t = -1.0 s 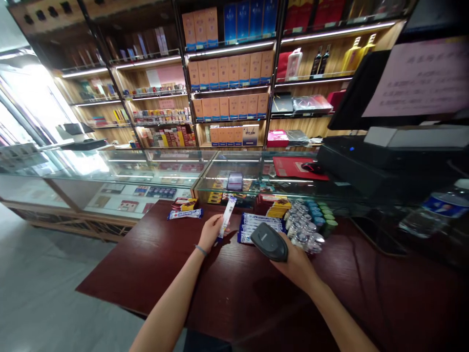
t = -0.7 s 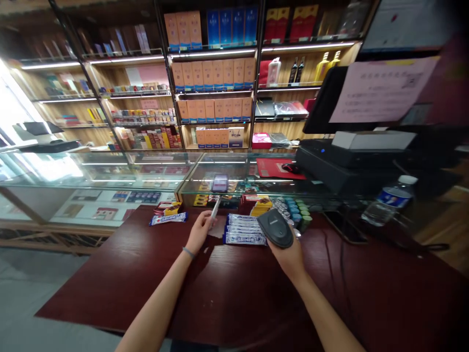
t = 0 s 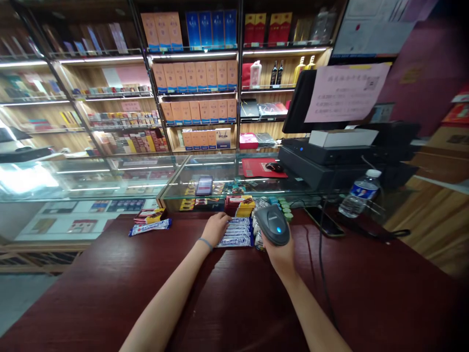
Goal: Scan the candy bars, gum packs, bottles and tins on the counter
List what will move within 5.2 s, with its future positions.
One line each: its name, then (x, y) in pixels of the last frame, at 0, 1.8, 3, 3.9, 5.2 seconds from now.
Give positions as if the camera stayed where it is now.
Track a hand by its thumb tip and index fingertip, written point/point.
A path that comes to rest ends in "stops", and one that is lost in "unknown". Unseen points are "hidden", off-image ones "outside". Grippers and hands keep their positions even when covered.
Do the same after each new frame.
dark gray barcode scanner: (272, 224) (228, 247) (233, 247) (264, 226) (236, 240)
blue and white candy bar: (150, 227) (155, 229) (195, 222) (237, 224) hidden
left hand: (228, 224)/(232, 221) (152, 234)/(153, 230) (193, 222)/(198, 222) (229, 228)/(233, 223) (152, 233)/(158, 223)
right hand: (259, 232)/(271, 223) (230, 256)/(230, 241) (236, 256)/(233, 242) (256, 235)/(264, 220) (230, 249)/(234, 236)

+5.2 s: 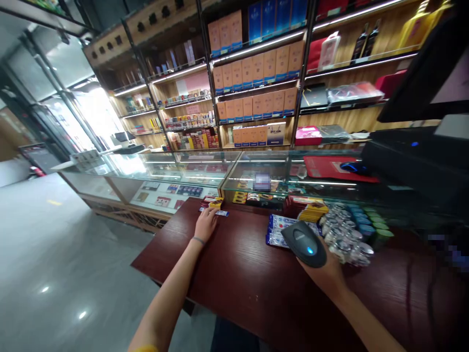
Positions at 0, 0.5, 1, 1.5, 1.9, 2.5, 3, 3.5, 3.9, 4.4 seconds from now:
dark gray barcode scanner: (304, 243) (296, 248) (300, 248) (318, 245) (321, 243) (318, 243) (362, 237) (362, 239) (352, 239) (308, 244)
blue and white candy bar: (218, 212) (215, 212) (221, 217) (238, 205) (260, 211) (259, 211) (300, 231) (303, 230) (296, 229) hidden
left hand: (215, 217)/(220, 210) (210, 218)/(213, 209) (215, 219)/(216, 217) (234, 207)/(236, 203) (257, 210)/(263, 211) (257, 214)/(261, 212) (289, 235)/(294, 231) (293, 237)/(300, 234) (280, 229)/(286, 224) (220, 213)/(225, 206)
right hand: (297, 251)/(302, 238) (293, 257)/(294, 241) (296, 256)/(298, 242) (306, 251)/(313, 240) (315, 252)/(320, 236) (316, 253)/(320, 239) (340, 242)/(356, 238) (340, 243)/(356, 237) (334, 245)/(350, 233) (299, 251)/(305, 243)

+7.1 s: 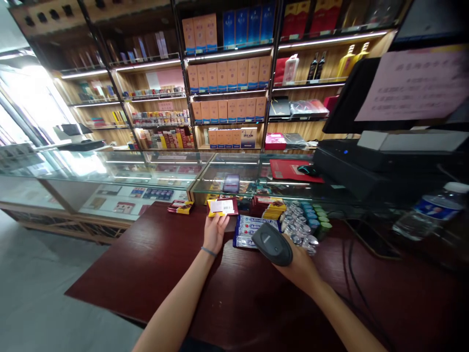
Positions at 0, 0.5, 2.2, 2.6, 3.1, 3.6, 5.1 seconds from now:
dark gray barcode scanner: (272, 244) (306, 228) (260, 241) (250, 246) (256, 245) (277, 234) hidden
red and yellow gum pack: (222, 206) (241, 191) hidden hidden hidden hidden hidden
red and yellow gum pack: (181, 204) (181, 204) (181, 204) (183, 206) (186, 203) (232, 201) (284, 195)
left hand: (219, 214)/(216, 210) (238, 197)/(233, 189) (187, 218)/(190, 207) (185, 218)/(189, 206) (185, 207)/(184, 203) (229, 207)/(226, 205) (289, 203)/(289, 196)
right hand: (272, 255)/(270, 240) (296, 237)/(302, 223) (257, 249)/(257, 240) (252, 255)/(251, 241) (258, 254)/(256, 240) (271, 243)/(274, 231) unknown

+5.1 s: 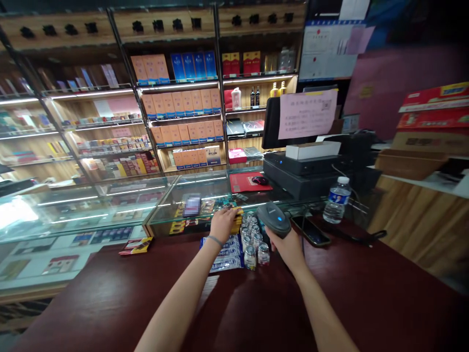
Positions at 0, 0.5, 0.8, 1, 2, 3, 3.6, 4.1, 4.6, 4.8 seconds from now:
dark gray barcode scanner: hidden (278, 218) (258, 227) (241, 233) (222, 256) (228, 254) (223, 261) (261, 228) (277, 223) (276, 224)
red and yellow gum pack: (138, 243) (138, 243) (138, 243) (138, 243) (146, 245) (179, 234) (177, 233) (202, 206) (235, 210) (235, 210)
left hand: (239, 217)/(238, 211) (234, 221)/(233, 214) (186, 232)/(188, 222) (160, 243)/(164, 232) (149, 252)/(152, 246) (176, 239)/(176, 241) (174, 241)/(172, 242) (197, 212)/(198, 206) (235, 216)/(241, 212) (235, 217)/(240, 213)

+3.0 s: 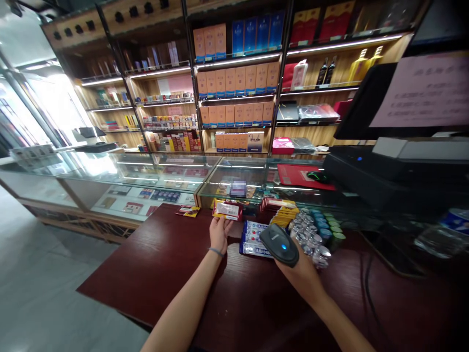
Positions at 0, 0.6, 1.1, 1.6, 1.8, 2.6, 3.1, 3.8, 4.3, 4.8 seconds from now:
dark gray barcode scanner: (279, 244) (274, 249) (334, 230) (363, 231) (360, 232) (308, 238) (274, 248) (278, 246) (288, 245) (274, 252)
red and yellow gum pack: (228, 210) (225, 209) (257, 190) (290, 202) (290, 202) hidden hidden hidden hidden hidden
red and yellow gum pack: (188, 211) (188, 211) (188, 211) (188, 211) (188, 211) (188, 211) (191, 211) (194, 211) (225, 207) (224, 210)
left hand: (225, 215)/(223, 216) (222, 215)/(220, 216) (252, 194)/(252, 189) (289, 209)/(298, 206) (289, 210)/(295, 207) (235, 215)/(239, 204) (194, 218)/(191, 207) (199, 213)/(197, 211) (207, 209)/(228, 203) (203, 215)/(226, 206)
right hand: (275, 256)/(276, 240) (274, 263)/(272, 246) (316, 237)/(318, 243) (341, 231)/(346, 249) (338, 232)/(343, 248) (292, 245)/(295, 242) (269, 258)/(271, 245) (273, 254)/(274, 242) (280, 253)/(284, 239) (272, 266)/(268, 249)

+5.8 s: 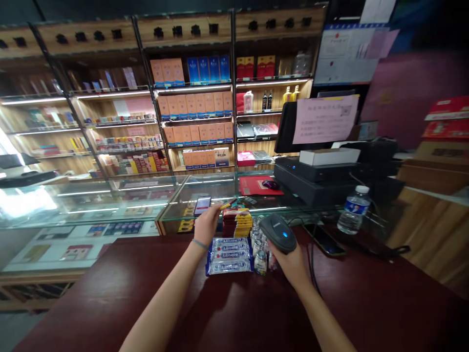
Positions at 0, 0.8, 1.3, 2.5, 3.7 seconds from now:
dark gray barcode scanner: (278, 233) (289, 229) (289, 230) (296, 228) (235, 261)
red and yellow gum pack: (223, 206) (240, 210) (239, 211) (242, 209) (182, 235)
left hand: (220, 213)/(221, 208) (239, 219)/(244, 215) (216, 230)/(218, 226) (246, 220)/(249, 210) (180, 239)/(177, 238)
right hand: (266, 240)/(270, 233) (277, 235)/(280, 232) (276, 237)/(281, 247) (282, 234)/(287, 250) (232, 273)/(233, 260)

